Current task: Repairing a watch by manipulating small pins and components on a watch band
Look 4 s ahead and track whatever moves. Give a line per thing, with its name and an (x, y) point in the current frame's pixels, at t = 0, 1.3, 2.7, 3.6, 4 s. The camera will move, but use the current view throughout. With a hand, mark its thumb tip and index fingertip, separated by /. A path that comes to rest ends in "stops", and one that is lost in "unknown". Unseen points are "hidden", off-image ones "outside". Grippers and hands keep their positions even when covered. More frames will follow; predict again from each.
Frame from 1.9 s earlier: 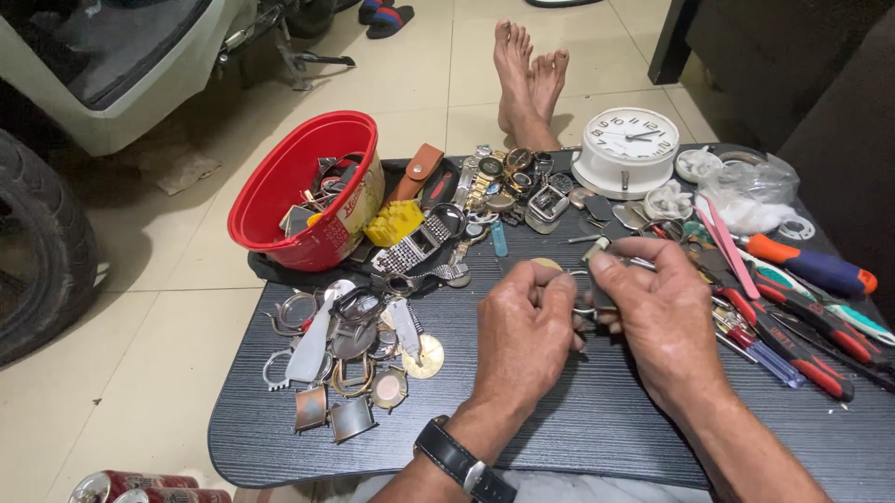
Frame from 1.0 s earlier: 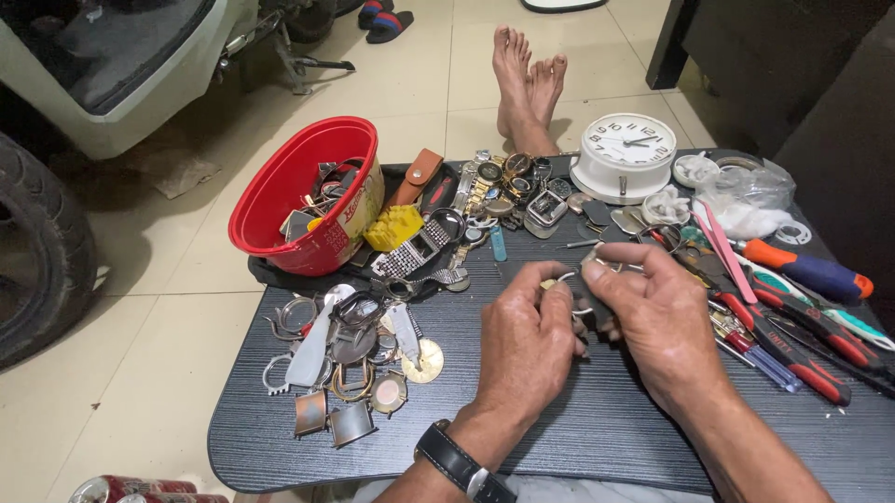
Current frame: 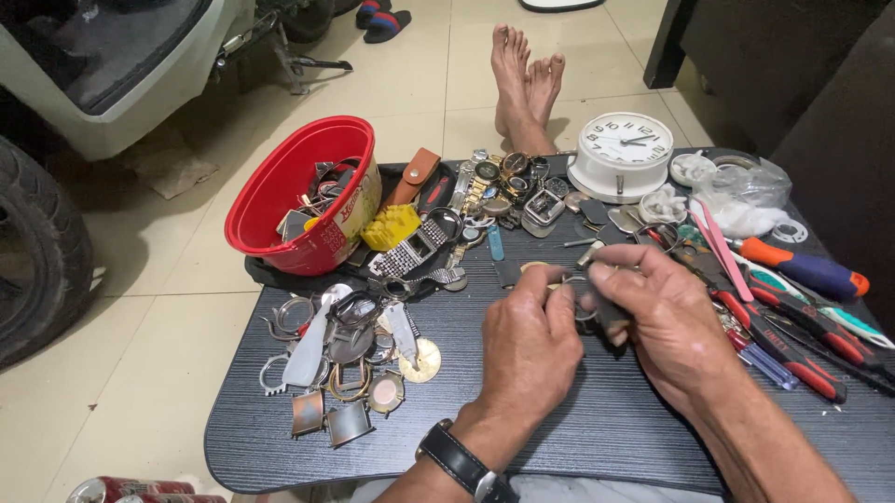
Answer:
right hand: (600, 275)/(595, 257) (593, 284)/(595, 255) (595, 279)/(588, 255) (597, 276)/(605, 253) (606, 273)/(610, 247)

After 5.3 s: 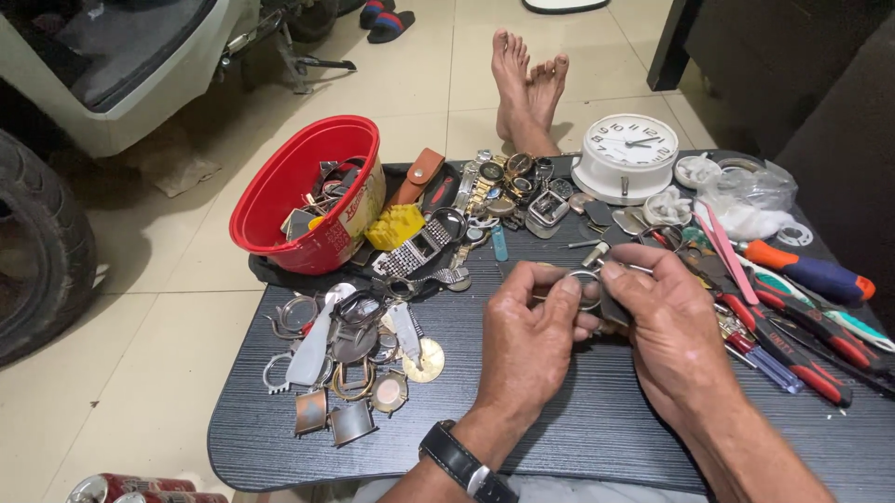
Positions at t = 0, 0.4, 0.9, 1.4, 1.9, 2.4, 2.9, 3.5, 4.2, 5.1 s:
silver ring-shaped watch case: (582, 291) (575, 285) (589, 308) (583, 297) (577, 290) (595, 300) (581, 289) (600, 302) (586, 298) (579, 300)
small dark sandpaper piece: (613, 302) (599, 302) (617, 291) (605, 306) (594, 308) (618, 288) (605, 302) (621, 289) (607, 306) (594, 301)
left hand: (575, 288)/(576, 284) (569, 281)/(570, 281) (584, 291)/(583, 302) (572, 291)/(580, 294) (568, 286)/(573, 276) (586, 294)/(601, 290) (572, 284)/(572, 286) (588, 296)/(600, 280) (574, 290)/(575, 283) (571, 284)/(578, 289)
right hand: (612, 273)/(608, 253) (602, 276)/(600, 256) (620, 268)/(627, 251) (609, 278)/(603, 251) (601, 286)/(620, 258) (621, 268)/(624, 253) (609, 279)/(610, 262) (616, 263)/(608, 261) (611, 277)/(594, 256) (600, 275)/(607, 268)

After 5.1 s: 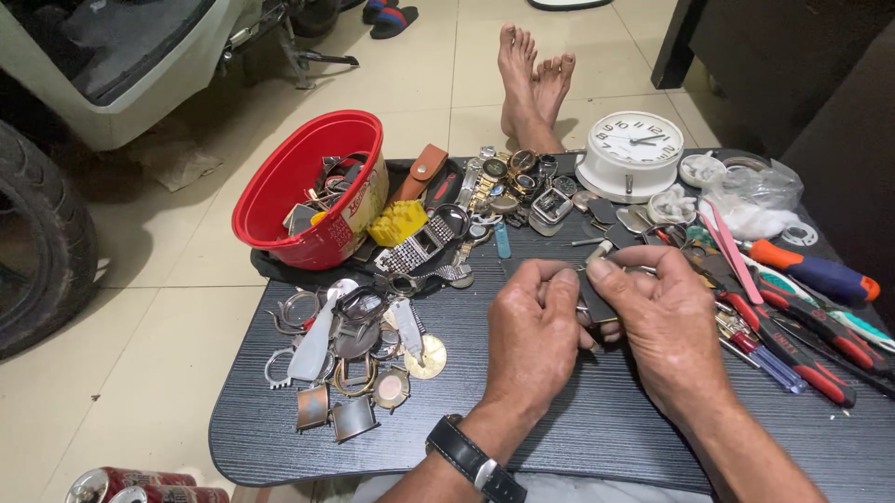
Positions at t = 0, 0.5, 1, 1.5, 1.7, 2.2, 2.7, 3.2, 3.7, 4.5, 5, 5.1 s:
left hand: (574, 281)/(581, 286) (573, 286)/(582, 279) (567, 283)/(566, 260) (560, 277)/(557, 263) (576, 292)/(576, 285) (573, 292)/(578, 281) (575, 295)/(578, 291) (573, 298)/(564, 260) (562, 295)/(554, 263) (572, 294)/(562, 264) stops
right hand: (603, 271)/(611, 265) (601, 270)/(608, 256) (598, 281)/(595, 270) (589, 296)/(574, 280) (596, 272)/(600, 271) (601, 282)/(603, 258) (594, 277)/(603, 258) (597, 280)/(602, 256) (596, 291)/(592, 261) (604, 274)/(604, 262) (598, 283)/(602, 259) (600, 271)/(601, 261)

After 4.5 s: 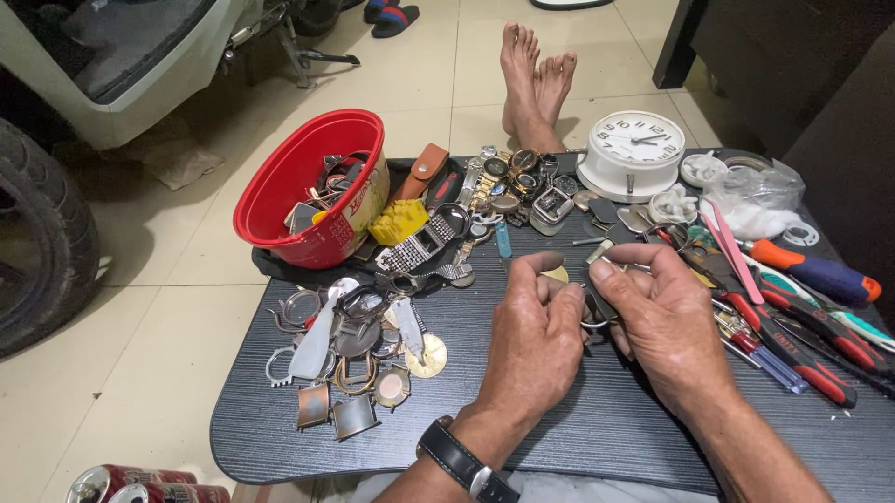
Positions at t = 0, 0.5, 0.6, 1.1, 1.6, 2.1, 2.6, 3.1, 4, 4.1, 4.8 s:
silver ring-shaped watch case: (589, 306) (585, 302) (589, 304) (586, 298) (600, 304) (592, 298) (577, 286) (592, 291) (599, 301) (590, 298) (600, 304)
left hand: (572, 293)/(562, 264) (567, 286)/(554, 260) (571, 291)/(560, 261) (571, 284)/(562, 257) (586, 298)/(593, 295) (581, 294)/(584, 296) (562, 278)/(548, 249) (582, 281)/(575, 290) (586, 299)/(599, 295) (578, 292)/(589, 297) (584, 295)/(592, 289)
right hand: (604, 273)/(604, 261) (598, 282)/(602, 258) (600, 270)/(601, 260) (604, 275)/(608, 252) (618, 267)/(617, 253) (613, 276)/(618, 252) (597, 287)/(611, 257) (614, 269)/(625, 256) (620, 271)/(628, 256) (608, 279)/(615, 265) (617, 271)/(625, 253)

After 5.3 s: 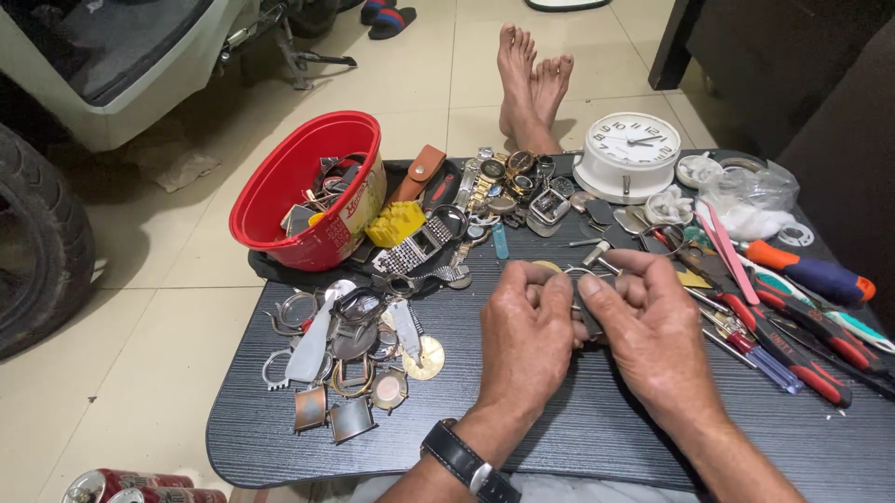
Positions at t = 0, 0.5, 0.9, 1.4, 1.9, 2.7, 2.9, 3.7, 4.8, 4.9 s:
silver ring-shaped watch case: (578, 289) (582, 290) (581, 291) (590, 298) (598, 306) (589, 296) (610, 310) (588, 307) (615, 312) (602, 310)
small dark sandpaper piece: (590, 312) (598, 300) (604, 294) (613, 295) (614, 296) (606, 295) (617, 289) (607, 309) (627, 288) (622, 298)
left hand: (569, 283)/(565, 288) (572, 288)/(570, 286) (568, 290)/(577, 278) (577, 292)/(585, 284) (581, 295)/(588, 291) (570, 284)/(568, 271) (586, 295)/(581, 269) (570, 287)/(559, 260) (597, 302)/(605, 305) (586, 297)/(593, 301)
right hand: (591, 289)/(606, 259) (601, 279)/(612, 259) (607, 270)/(613, 261) (611, 269)/(604, 253) (610, 270)/(605, 258) (603, 269)/(598, 261) (610, 270)/(603, 262) (602, 289)/(600, 265) (620, 272)/(614, 260) (615, 277)/(607, 262)

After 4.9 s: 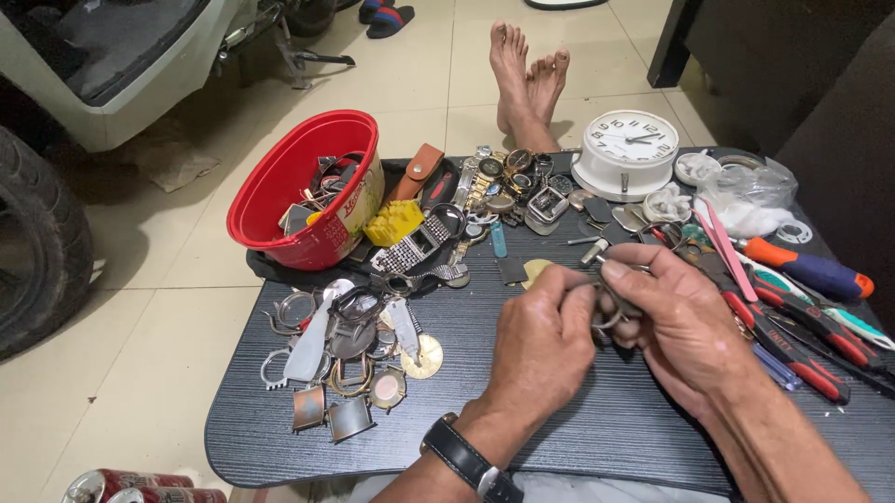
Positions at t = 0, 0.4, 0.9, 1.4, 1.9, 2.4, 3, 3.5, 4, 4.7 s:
silver ring-shaped watch case: (601, 307) (595, 302) (598, 305) (592, 303) (597, 307) (603, 309) (602, 306) (595, 301) (583, 288) (579, 284)
small dark sandpaper piece: (621, 295) (613, 299) (621, 302) (613, 302) (611, 300) (617, 290) (614, 291) (608, 291) (605, 299) (597, 306)
left hand: (585, 294)/(592, 298) (579, 292)/(586, 292) (583, 293)/(572, 268) (576, 289)/(565, 266) (578, 295)/(568, 267) (585, 296)/(572, 262) (584, 296)/(574, 261) (578, 290)/(578, 290) (564, 279)/(565, 282) (562, 277)/(559, 274)

